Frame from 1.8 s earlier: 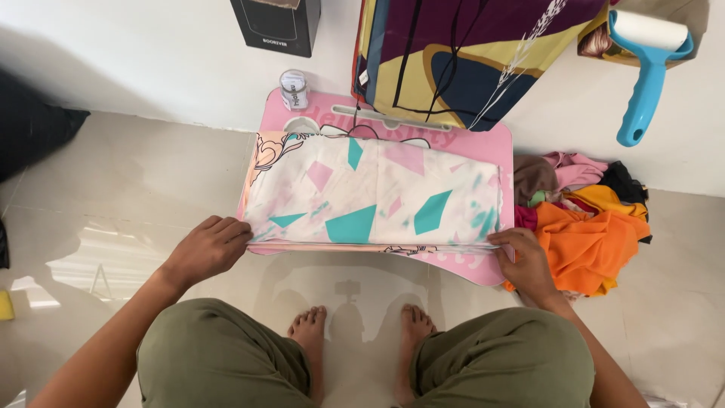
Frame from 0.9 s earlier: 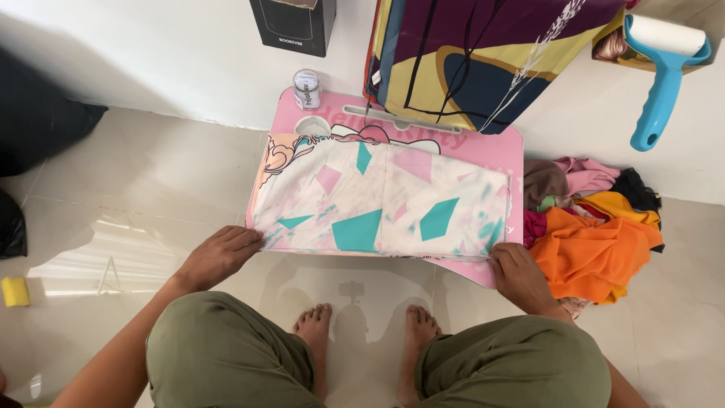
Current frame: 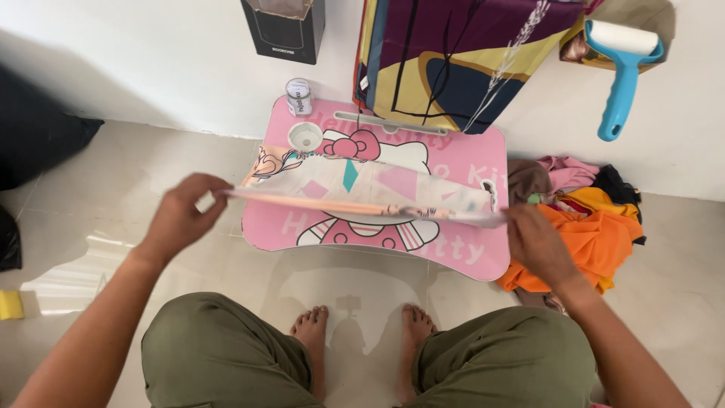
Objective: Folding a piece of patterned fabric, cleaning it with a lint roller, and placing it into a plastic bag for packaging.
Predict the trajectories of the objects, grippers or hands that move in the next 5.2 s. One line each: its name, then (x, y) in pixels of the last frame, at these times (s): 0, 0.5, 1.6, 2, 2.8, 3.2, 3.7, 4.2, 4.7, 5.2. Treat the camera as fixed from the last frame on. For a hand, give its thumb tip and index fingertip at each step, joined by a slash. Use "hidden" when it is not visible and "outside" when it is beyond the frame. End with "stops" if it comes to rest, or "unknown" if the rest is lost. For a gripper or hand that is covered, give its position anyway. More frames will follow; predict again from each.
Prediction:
peach and white patterned fabric: (368, 193) (387, 209) (376, 200) (377, 188) (376, 196) stops
blue lint roller: (625, 66) (625, 66) (625, 66) (625, 66) (625, 66) (625, 66) (703, 54) (409, 225) (303, 199) (394, 209)
left hand: (223, 197)/(229, 190) (166, 146)/(176, 131) (265, 134)/(269, 129) (298, 189)/(295, 157) (278, 232)/(273, 195) (262, 231)/(266, 200) (253, 225)/(252, 205) (264, 230)/(256, 215) (259, 231)/(253, 214) (256, 234)/(252, 222)
right hand: (511, 223)/(504, 214) (590, 185)/(582, 169) (493, 156)/(493, 151) (459, 198)/(468, 171) (497, 207)/(504, 189) (670, 87)/(646, 94) (664, 106)/(698, 84) (429, 233)/(424, 221) (327, 209)/(320, 197) (416, 215)/(405, 202)

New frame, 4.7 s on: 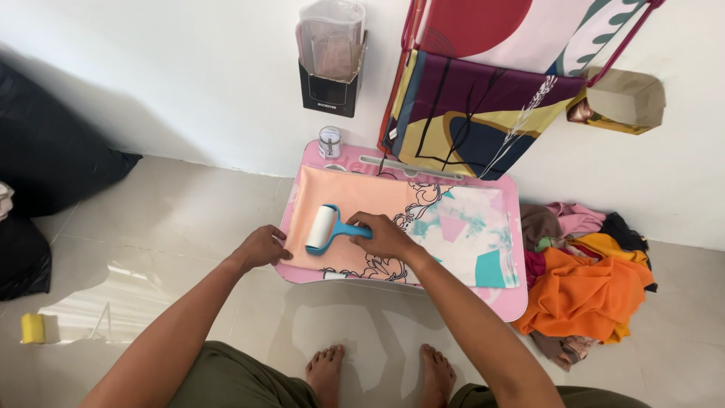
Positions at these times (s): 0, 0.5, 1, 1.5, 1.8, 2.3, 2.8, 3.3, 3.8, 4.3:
blue lint roller: (335, 229) (420, 243) (322, 231) (493, 242) (477, 234) (325, 192) (372, 196) (511, 224) (366, 257) (510, 278)
left hand: (287, 257)/(282, 241) (285, 260)/(281, 248) (288, 260)/(273, 250) (285, 263)/(293, 237) (285, 262)/(295, 236) (294, 255)/(297, 235) (298, 251)/(291, 242) (297, 246)/(285, 240) (295, 255)/(282, 238) (293, 256)/(295, 231)
right hand: (357, 239)/(350, 228) (440, 249)/(430, 236) (348, 234)/(334, 225) (515, 247)/(505, 235) (498, 247)/(490, 229) (333, 206)/(334, 193) (392, 198)/(384, 188) (530, 231)/(523, 218) (390, 259)/(378, 249) (531, 293)/(526, 280)

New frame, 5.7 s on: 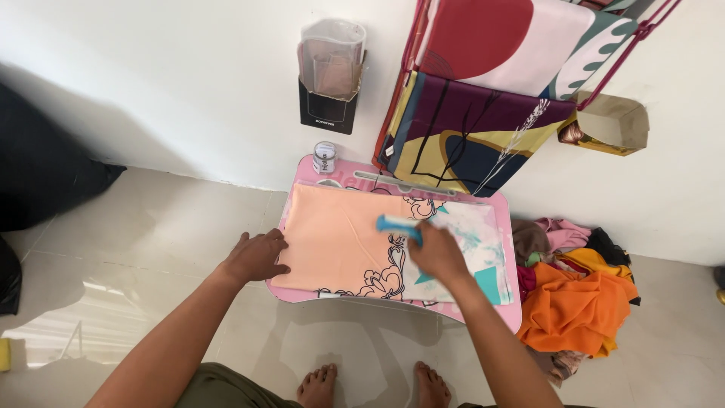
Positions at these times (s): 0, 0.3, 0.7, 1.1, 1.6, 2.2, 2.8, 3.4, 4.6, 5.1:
blue lint roller: (406, 232) (380, 257) (369, 216) (330, 233) (330, 237) (430, 255) (517, 278) (643, 132) (634, 141) (634, 141)
left hand: (283, 269)/(283, 249) (284, 267)/(282, 246) (283, 266)/(283, 249) (283, 262)/(284, 248) (272, 253)/(272, 245) (285, 268)/(292, 257) (280, 271)/(287, 258) (279, 268)/(284, 256) (283, 272)/(288, 260) (284, 273)/(289, 261)
right hand: (409, 242)/(415, 234) (380, 267)/(389, 262) (369, 232)/(375, 222) (331, 249)/(337, 242) (349, 238)/(343, 226) (455, 260)/(448, 250) (539, 290)/(539, 283) (636, 151)/(643, 152) (596, 77)/outside (581, 69)/outside

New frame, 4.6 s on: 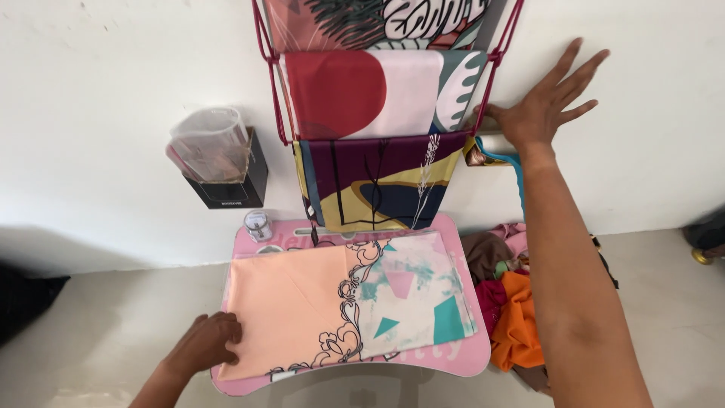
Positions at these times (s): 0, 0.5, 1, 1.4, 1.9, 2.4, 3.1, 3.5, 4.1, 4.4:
left hand: (230, 363)/(234, 348) (232, 364)/(236, 349) (232, 364)/(236, 350) (231, 363)/(235, 350) (230, 362)/(234, 346) (246, 356)/(244, 333) (242, 393)/(251, 336) (230, 384)/(245, 347) (367, 394)/(367, 353) (406, 397)/(403, 349)
right hand: (480, 97)/(578, 45) (464, 93)/(563, 37) (455, 85)/(535, 37) (468, 80)/(529, 31) (467, 102)/(559, 34) (462, 275)/(459, 270) (428, 360)/(436, 306) (436, 369)/(441, 328) (460, 325)/(474, 319) (462, 326)/(475, 319)

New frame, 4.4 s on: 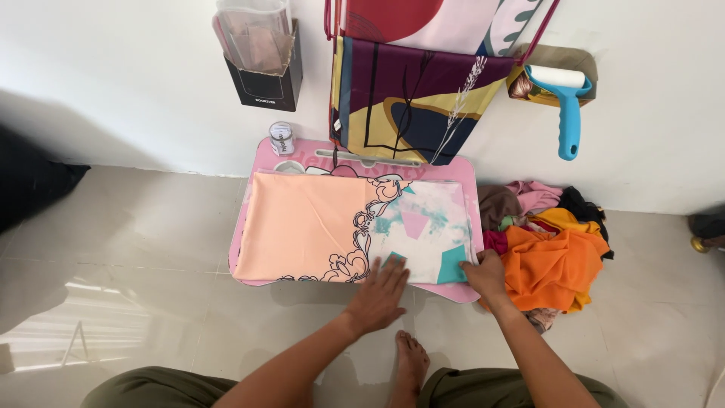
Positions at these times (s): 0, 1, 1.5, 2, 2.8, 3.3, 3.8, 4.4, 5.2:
peach and white patterned fabric: (357, 229) (343, 224) (335, 209) (322, 210) (311, 217) (316, 217) (334, 211) (333, 216) (326, 214)
left hand: (403, 313)/(408, 271) (442, 216)/(441, 202) (420, 203)/(421, 185) (303, 213)/(314, 213) (258, 243)/(250, 230) (264, 249)/(251, 228) (287, 230)/(276, 210) (292, 241)/(282, 212) (300, 220)/(280, 201)
right hand: (463, 263)/(476, 260) (350, 271)/(351, 251) (347, 192)/(369, 178) (335, 199)/(351, 187) (310, 258)/(317, 257) (323, 267)/(332, 261) (353, 271)/(356, 257) (361, 250)/(363, 236) (329, 167)/(330, 168)

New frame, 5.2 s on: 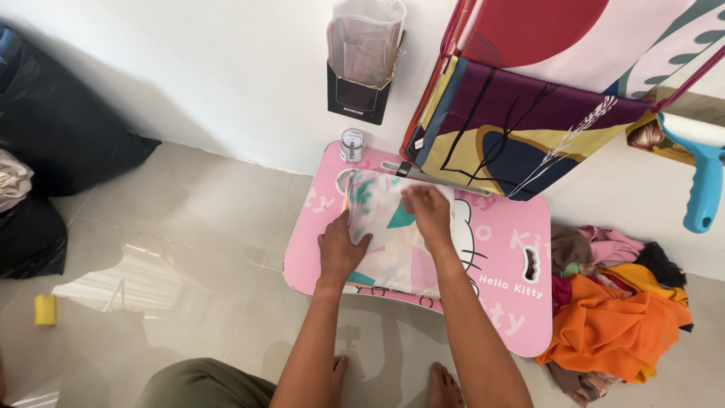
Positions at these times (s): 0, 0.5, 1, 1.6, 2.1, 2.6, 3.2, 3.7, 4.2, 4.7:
blue lint roller: (705, 156) (705, 156) (705, 156) (705, 156) (705, 156) (705, 156) (700, 158) (523, 251) (385, 257) (418, 259)
left hand: (366, 236)/(348, 211) (346, 222)/(334, 197) (355, 235)/(345, 213) (354, 313)/(367, 276) (338, 320)/(347, 274) (334, 315)/(329, 275) (335, 314)/(327, 287) (342, 342)/(336, 310) (365, 363)/(352, 348) (370, 350)/(373, 311)
right hand: (410, 189)/(410, 188) (425, 251)/(441, 230) (424, 262)/(446, 237) (431, 301)/(438, 264) (429, 314)/(444, 274) (566, 277)/(559, 268) (700, 193)/(714, 184) (559, 279)/(561, 257) (406, 271)/(404, 254) (441, 269)/(438, 252)

